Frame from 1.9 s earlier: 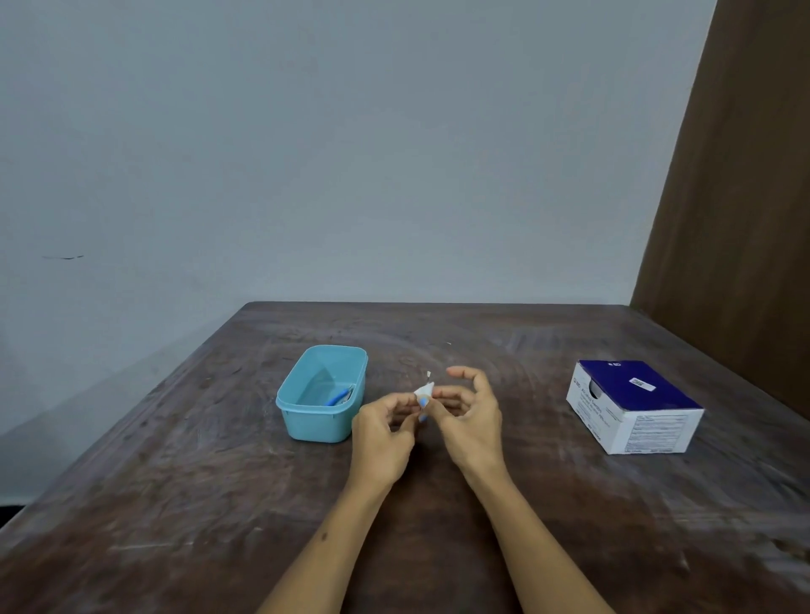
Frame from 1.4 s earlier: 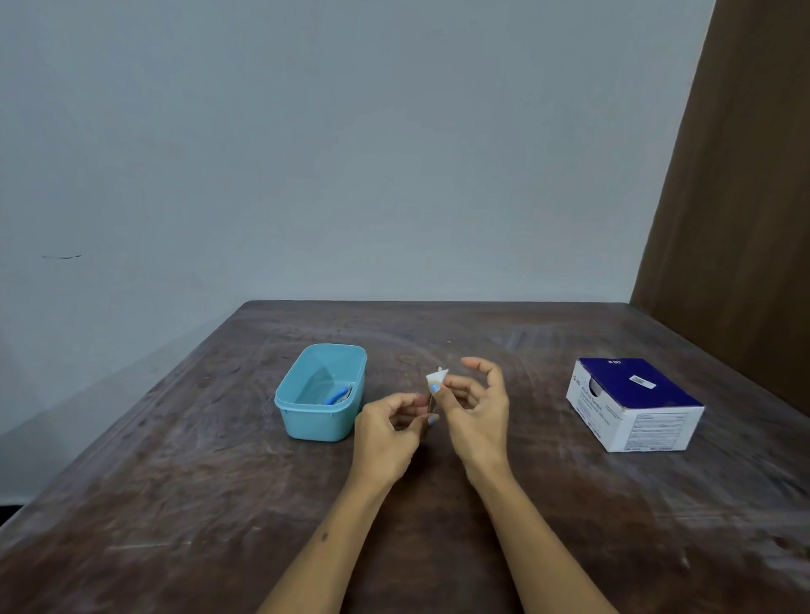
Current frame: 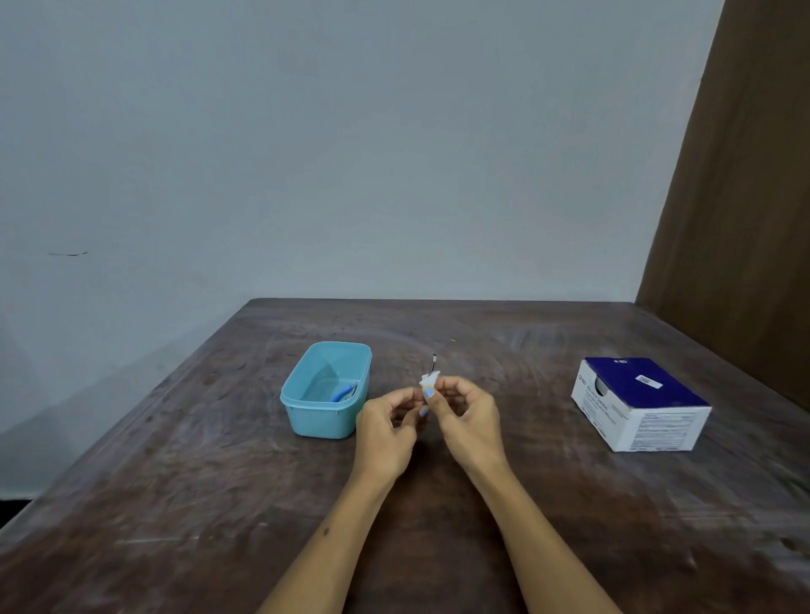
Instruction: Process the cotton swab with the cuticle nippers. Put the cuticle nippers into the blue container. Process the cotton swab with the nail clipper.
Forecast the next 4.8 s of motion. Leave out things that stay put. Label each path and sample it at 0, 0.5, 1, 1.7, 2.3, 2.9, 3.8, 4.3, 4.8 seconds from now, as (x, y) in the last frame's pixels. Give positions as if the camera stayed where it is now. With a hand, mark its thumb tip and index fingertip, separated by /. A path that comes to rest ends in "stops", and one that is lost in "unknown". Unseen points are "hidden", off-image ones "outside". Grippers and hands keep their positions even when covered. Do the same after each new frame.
small white cotton swab: (429, 381) (432, 380) (463, 361) (473, 373) (475, 374) (455, 372) (433, 373) (434, 376) (439, 369)
thin metal cuticle nippers: (429, 379) (432, 378) (446, 397) (346, 359) (334, 374) (321, 389) stops
silver nail clipper: hidden hidden (415, 398) (415, 398) (415, 398) (425, 384) (431, 370) (434, 375) (437, 382)
left hand: (420, 410)/(432, 391) (422, 411)/(435, 394) (434, 417)/(441, 405) (327, 375)/(324, 373) (368, 357)/(374, 350) (407, 388)/(416, 381) (430, 389)/(436, 369) (432, 389)/(435, 374) (431, 396)/(437, 377)
right hand: (428, 391)/(425, 385) (429, 388)/(427, 383) (460, 364)/(459, 365) (474, 375)/(476, 379) (475, 379)/(486, 357) (461, 380)/(459, 368) (439, 375)/(436, 365) (434, 378)/(438, 369) (440, 370)/(443, 359)

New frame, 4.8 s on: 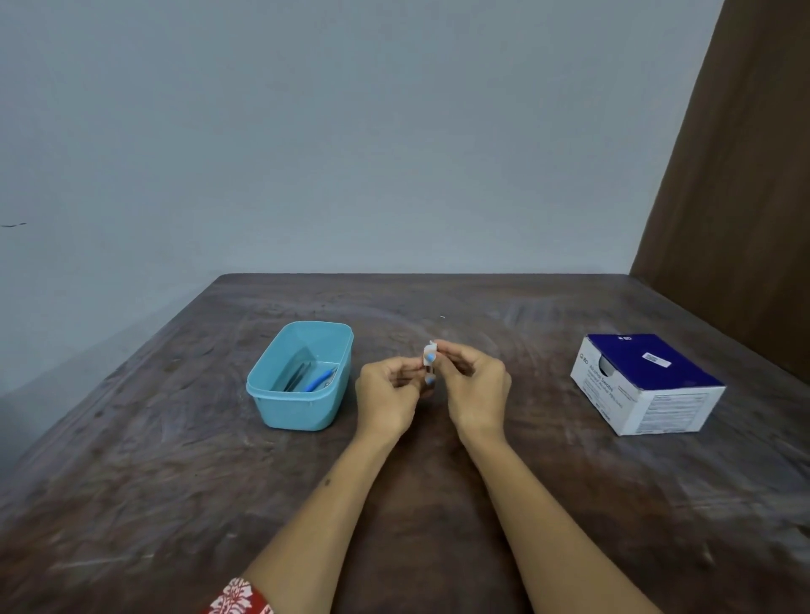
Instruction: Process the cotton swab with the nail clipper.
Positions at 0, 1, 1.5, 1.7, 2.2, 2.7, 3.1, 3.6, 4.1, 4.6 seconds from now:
left hand: (421, 380)/(428, 359) (417, 377)/(424, 356) (422, 375)/(425, 351) (419, 373)/(425, 348) (422, 348)/(415, 333) (419, 349)/(415, 335) stops
right hand: (432, 353)/(435, 339) (426, 360)/(428, 348) (430, 351)/(428, 342) (423, 356)/(422, 349) (424, 364)/(428, 352) (427, 374)/(430, 370) (424, 368)/(425, 362) (423, 371)/(426, 369) stops

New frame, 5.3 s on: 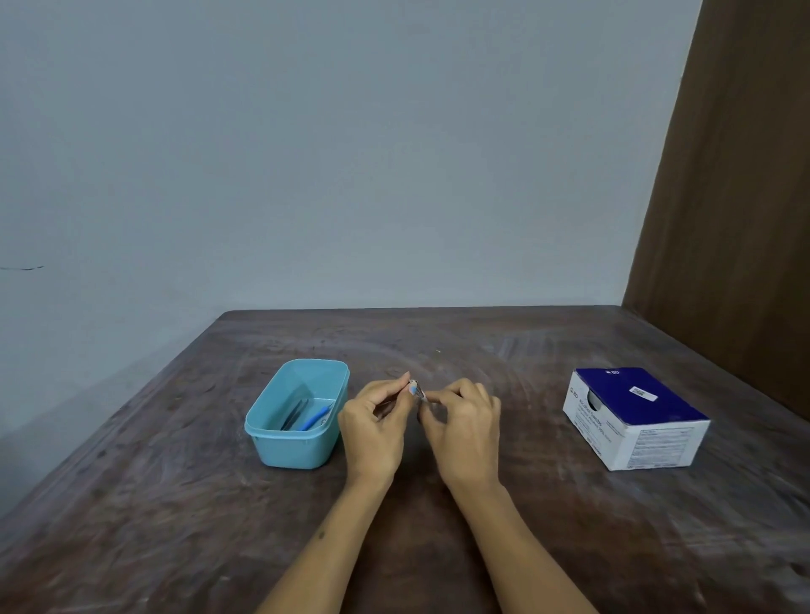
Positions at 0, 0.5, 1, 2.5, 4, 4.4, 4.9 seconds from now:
small white cotton swab: (424, 399) (418, 389) hidden (430, 382) (438, 387) stops
silver nail clipper: (420, 392) (415, 389) (410, 382) (423, 401) (429, 405) stops
left hand: (409, 390)/(408, 371) (408, 388)/(409, 367) (422, 389)/(419, 384) (415, 409)/(431, 387) (420, 416)/(431, 393) stops
right hand: (420, 407)/(423, 402) (418, 404)/(421, 393) (424, 398)/(428, 395) (431, 385)/(432, 369) (432, 390)/(439, 380) stops

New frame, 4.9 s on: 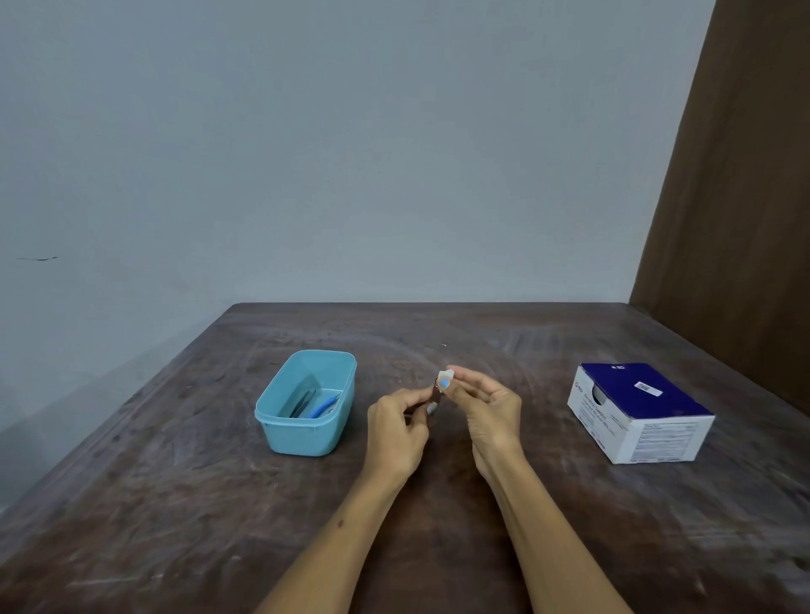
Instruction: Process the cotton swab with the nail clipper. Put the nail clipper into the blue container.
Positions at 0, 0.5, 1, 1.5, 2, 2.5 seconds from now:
small white cotton swab: (444, 379) (444, 380) (458, 375) (446, 388) (507, 443) hidden
silver nail clipper: (435, 395) (435, 396) (363, 338) (342, 373) (319, 412) hidden
left hand: (426, 407)/(437, 386) (426, 408)/(438, 386) (350, 355)/(359, 336) (313, 395)/(302, 385) (496, 441)/(501, 416) outside
right hand: (438, 385)/(446, 370) (438, 383)/(444, 371) (459, 374)/(466, 367) (450, 386)/(452, 374) (511, 447)/(515, 435) outside

